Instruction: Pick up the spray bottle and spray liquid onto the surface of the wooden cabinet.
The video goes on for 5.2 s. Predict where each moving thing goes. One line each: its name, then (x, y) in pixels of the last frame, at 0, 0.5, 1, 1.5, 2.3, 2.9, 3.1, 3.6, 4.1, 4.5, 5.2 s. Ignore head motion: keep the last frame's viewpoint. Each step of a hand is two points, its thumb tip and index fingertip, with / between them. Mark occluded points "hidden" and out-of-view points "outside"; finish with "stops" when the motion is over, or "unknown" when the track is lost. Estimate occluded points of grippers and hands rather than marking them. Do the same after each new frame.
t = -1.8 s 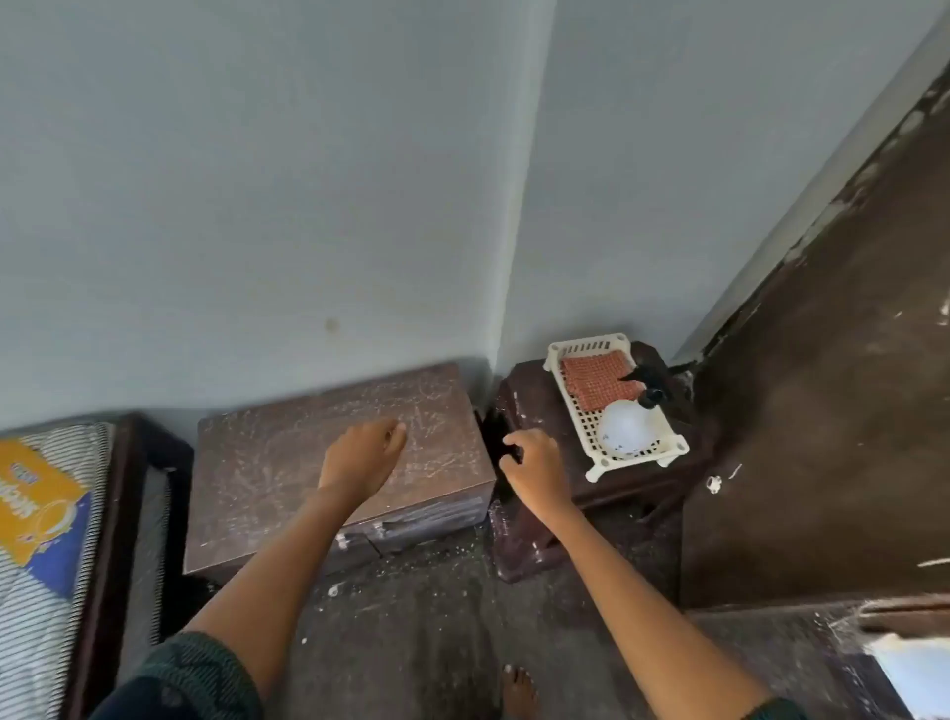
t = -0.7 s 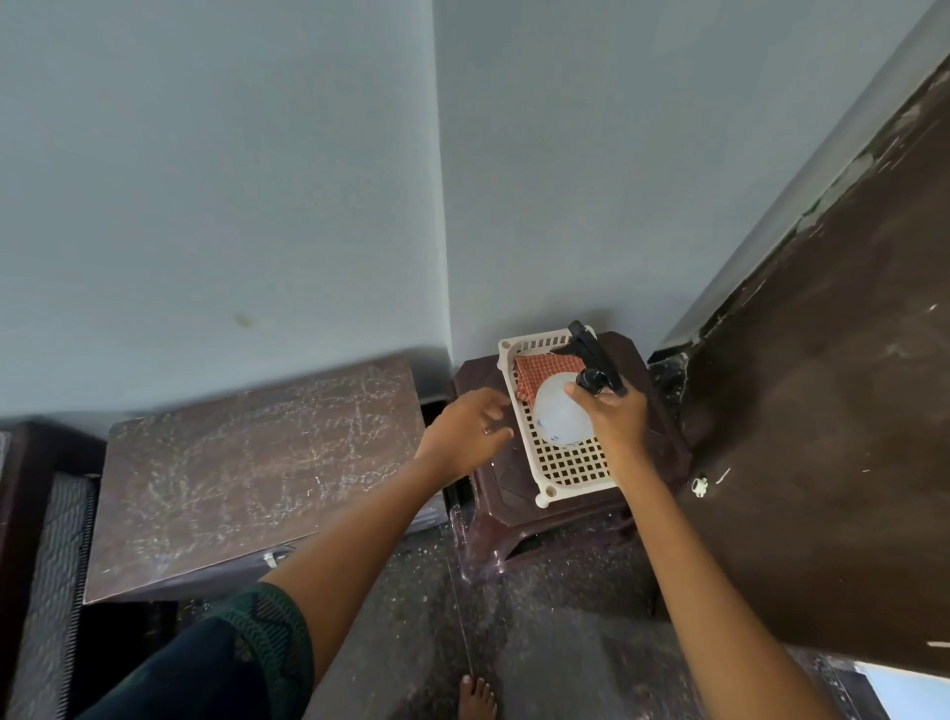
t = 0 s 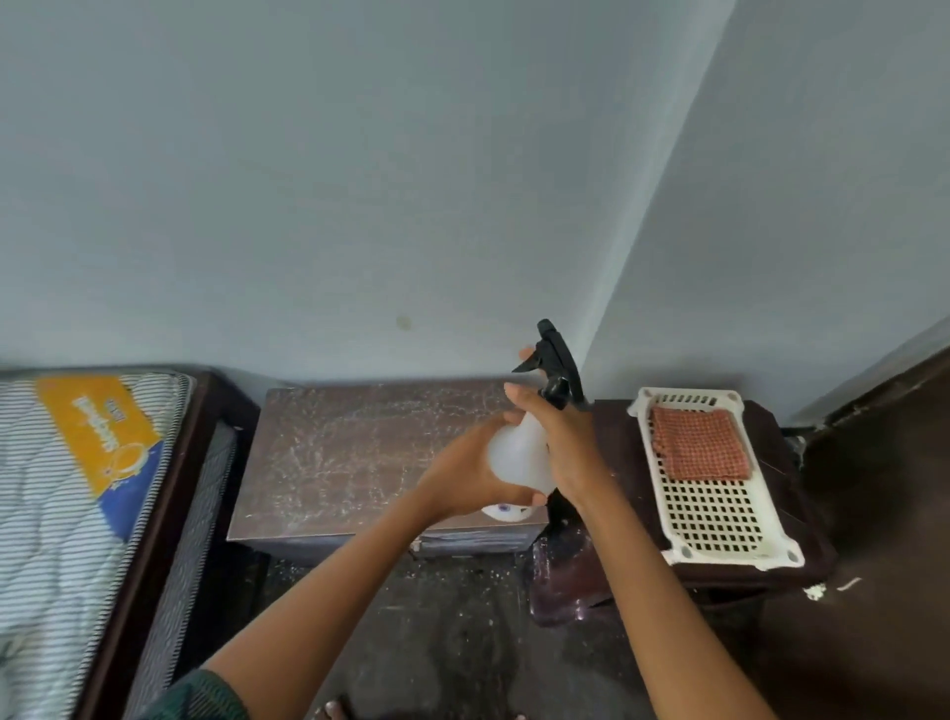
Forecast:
white spray bottle with black trigger: (524, 445) (293, 520) (303, 511) (311, 490) (366, 479) (451, 497) (475, 503) (503, 546) (485, 589) (437, 578) (317, 557)
left hand: (548, 498)/(529, 427) (308, 498)/(321, 497) (241, 484)/(248, 464) (241, 534)/(237, 507) (268, 522)/(265, 494) (306, 509)/(308, 480) (317, 499)/(321, 473) (338, 482)/(349, 472) (316, 503)/(327, 494) (280, 508)/(289, 506) (223, 516)/(233, 518)
right hand: (504, 391)/(514, 376) (327, 474)/(323, 457) (306, 464)/(309, 474) (308, 450)/(312, 461) (369, 442)/(367, 443) (464, 450)/(458, 453) (488, 453)/(484, 454) (518, 501)/(518, 496) (492, 544)/(489, 543) (430, 537)/(429, 535) (309, 528)/(308, 529)

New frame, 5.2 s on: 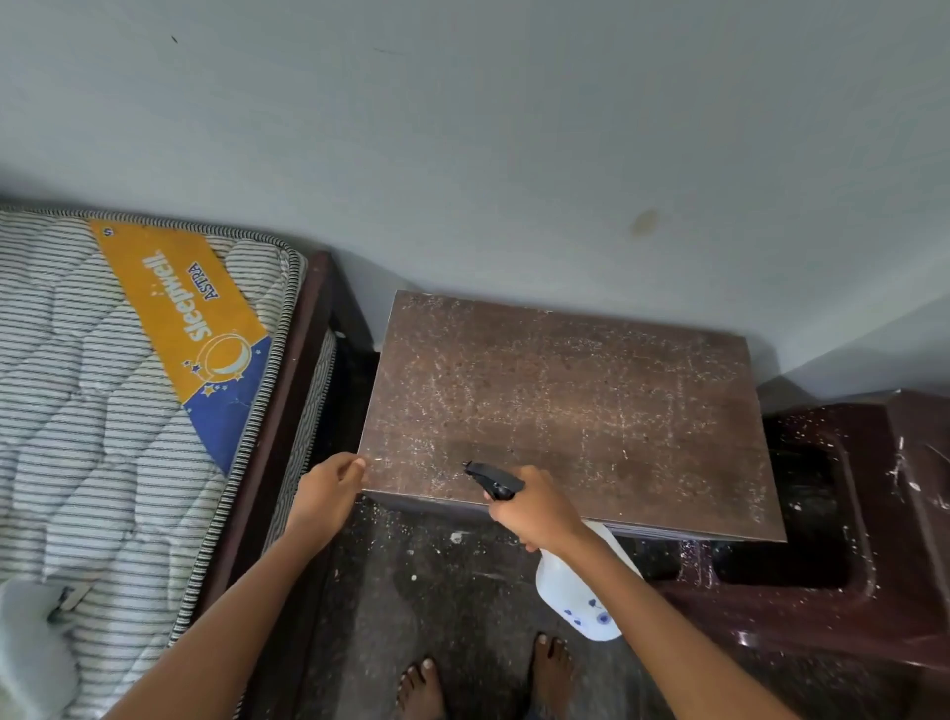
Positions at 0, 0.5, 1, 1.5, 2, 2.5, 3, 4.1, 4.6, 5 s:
white spray bottle with black trigger: (566, 578) (556, 518) (655, 529) (707, 576) (725, 557) (685, 596) (682, 647) (568, 619) (524, 641) (496, 641)
left hand: (359, 460)/(367, 464) (364, 453)/(375, 459) (381, 457)/(387, 455) (418, 453)/(427, 448) (433, 455)/(441, 453) (432, 472)/(443, 469) (462, 518)/(469, 508) (491, 512)/(477, 475) (444, 562)/(435, 535) (386, 571)/(394, 576)
right hand: (496, 505)/(489, 505) (503, 440)/(497, 447) (632, 446)/(625, 441) (691, 501)/(675, 482) (717, 479)/(703, 461) (664, 517)/(645, 497) (637, 556)/(624, 537) (555, 565)/(544, 564) (507, 589)/(501, 586) (469, 587)/(474, 595)

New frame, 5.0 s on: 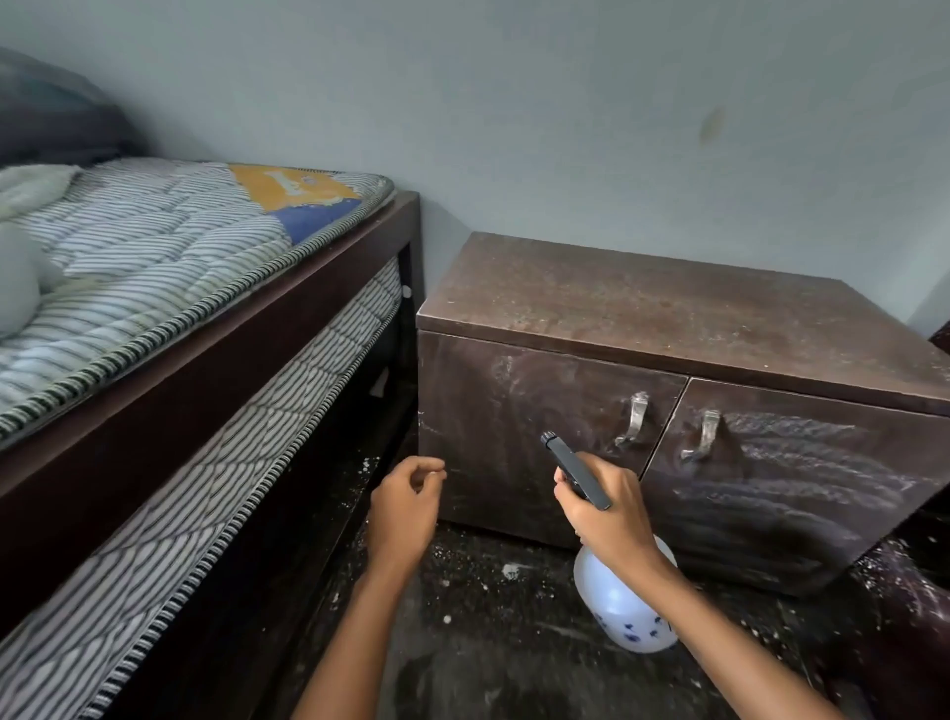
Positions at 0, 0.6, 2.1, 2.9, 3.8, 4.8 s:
white spray bottle with black trigger: (609, 579) (655, 581) (649, 662) outside outside outside
left hand: (436, 473)/(450, 468) (432, 468)/(447, 463) (440, 492)/(449, 491) (541, 504)/(550, 505) (634, 528)/(653, 530) (676, 544)/(693, 546)
right hand: (561, 480)/(569, 497) (605, 474)/(608, 484) (560, 567)/(581, 583) (693, 588)/(710, 622) (878, 594)/(862, 613) outside

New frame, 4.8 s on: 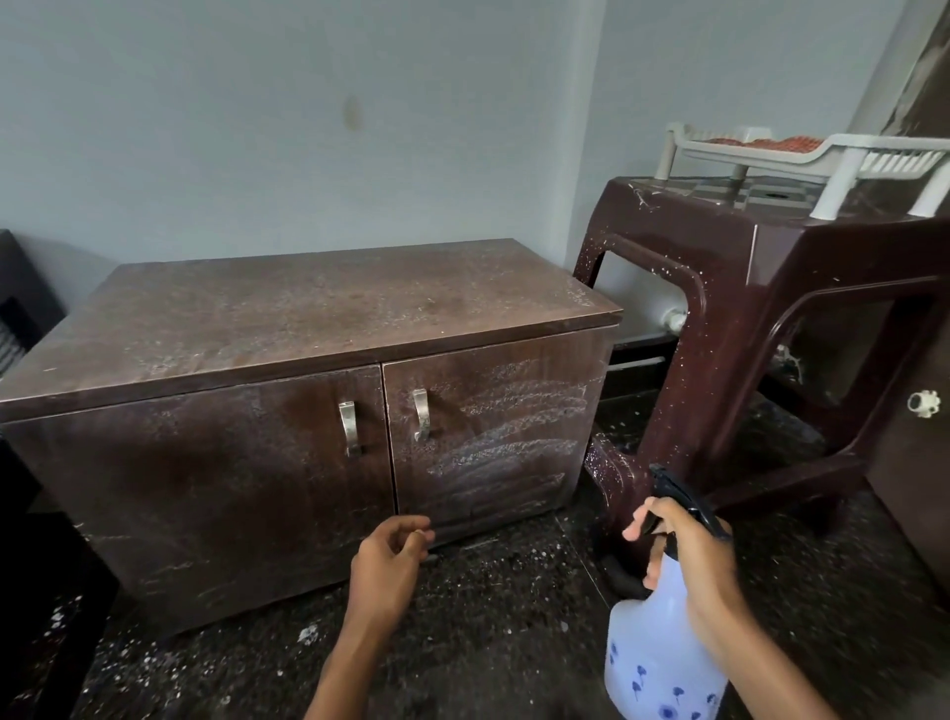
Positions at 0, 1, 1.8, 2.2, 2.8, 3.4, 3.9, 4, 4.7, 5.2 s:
white spray bottle with black trigger: (662, 631) (689, 680) (623, 674) (531, 603) (469, 560) (412, 569) (249, 605) (265, 616) (235, 569) (409, 523)
left hand: (423, 531)/(434, 526) (412, 542)/(424, 538) (365, 558)/(377, 552) (271, 584)/(286, 574) (251, 591)/(267, 585) (197, 614)/(214, 609) (61, 667)/(70, 680) (39, 679)/(48, 692) (87, 645)/(98, 645) (183, 603)/(194, 596)
right hand: (644, 516)/(633, 527) (643, 566)/(638, 575) (557, 576)/(557, 590) (489, 495)/(488, 511) (426, 459)/(423, 476) (375, 466)/(371, 484) (170, 513)/(177, 536) (170, 532)/(186, 552) (164, 480)/(165, 499) (402, 416)/(397, 431)

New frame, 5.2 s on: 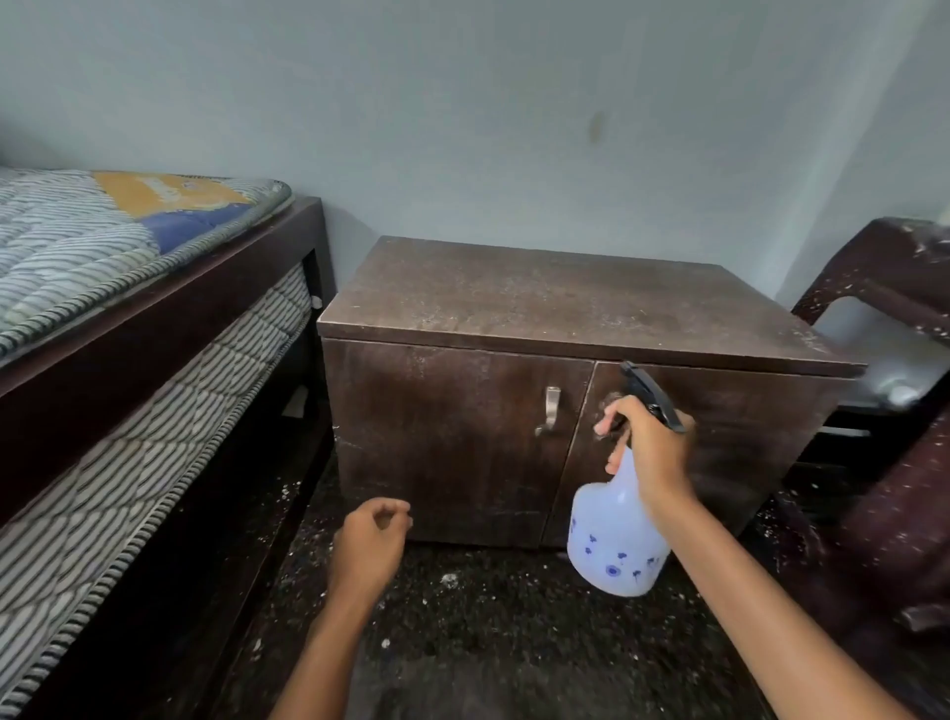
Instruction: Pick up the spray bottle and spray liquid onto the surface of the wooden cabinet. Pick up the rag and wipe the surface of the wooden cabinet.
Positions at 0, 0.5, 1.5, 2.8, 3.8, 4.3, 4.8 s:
white spray bottle with black trigger: (620, 509) (826, 537) (877, 216) outside outside stops
left hand: (403, 511)/(415, 508) (474, 509)/(487, 504) outside outside outside outside outside/(647, 27)
right hand: (611, 412)/(603, 425) (865, 445)/(855, 448) outside outside outside outside outside

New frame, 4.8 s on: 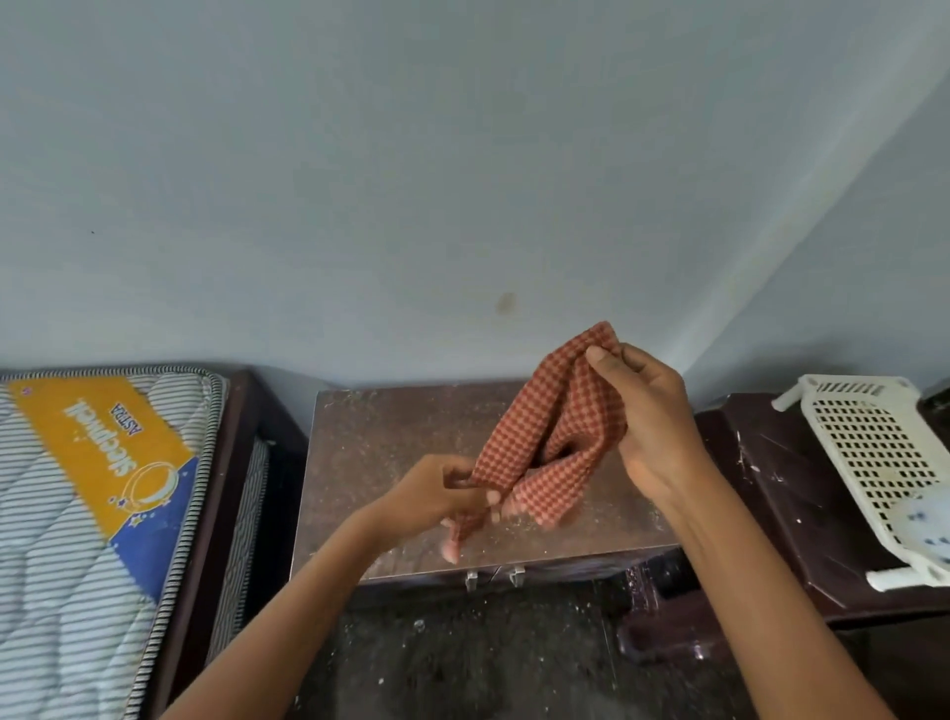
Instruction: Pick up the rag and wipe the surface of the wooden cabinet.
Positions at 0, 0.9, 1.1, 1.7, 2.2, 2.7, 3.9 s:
red checkered rag: (549, 435) (481, 440) (487, 468) (465, 496) (482, 529) (609, 519) (644, 515)
left hand: (499, 494)/(506, 486) (458, 424)/(493, 416) (469, 418)/(504, 423) (454, 440)/(467, 469) (443, 534)/(448, 489) (583, 508)/(578, 503) (528, 515)/(513, 488)
right hand: (586, 355)/(579, 356) (528, 421)/(511, 378) (512, 431)/(502, 395) (509, 433)/(492, 467) (526, 539)/(531, 496) (648, 500)/(644, 500) (610, 511)/(625, 483)

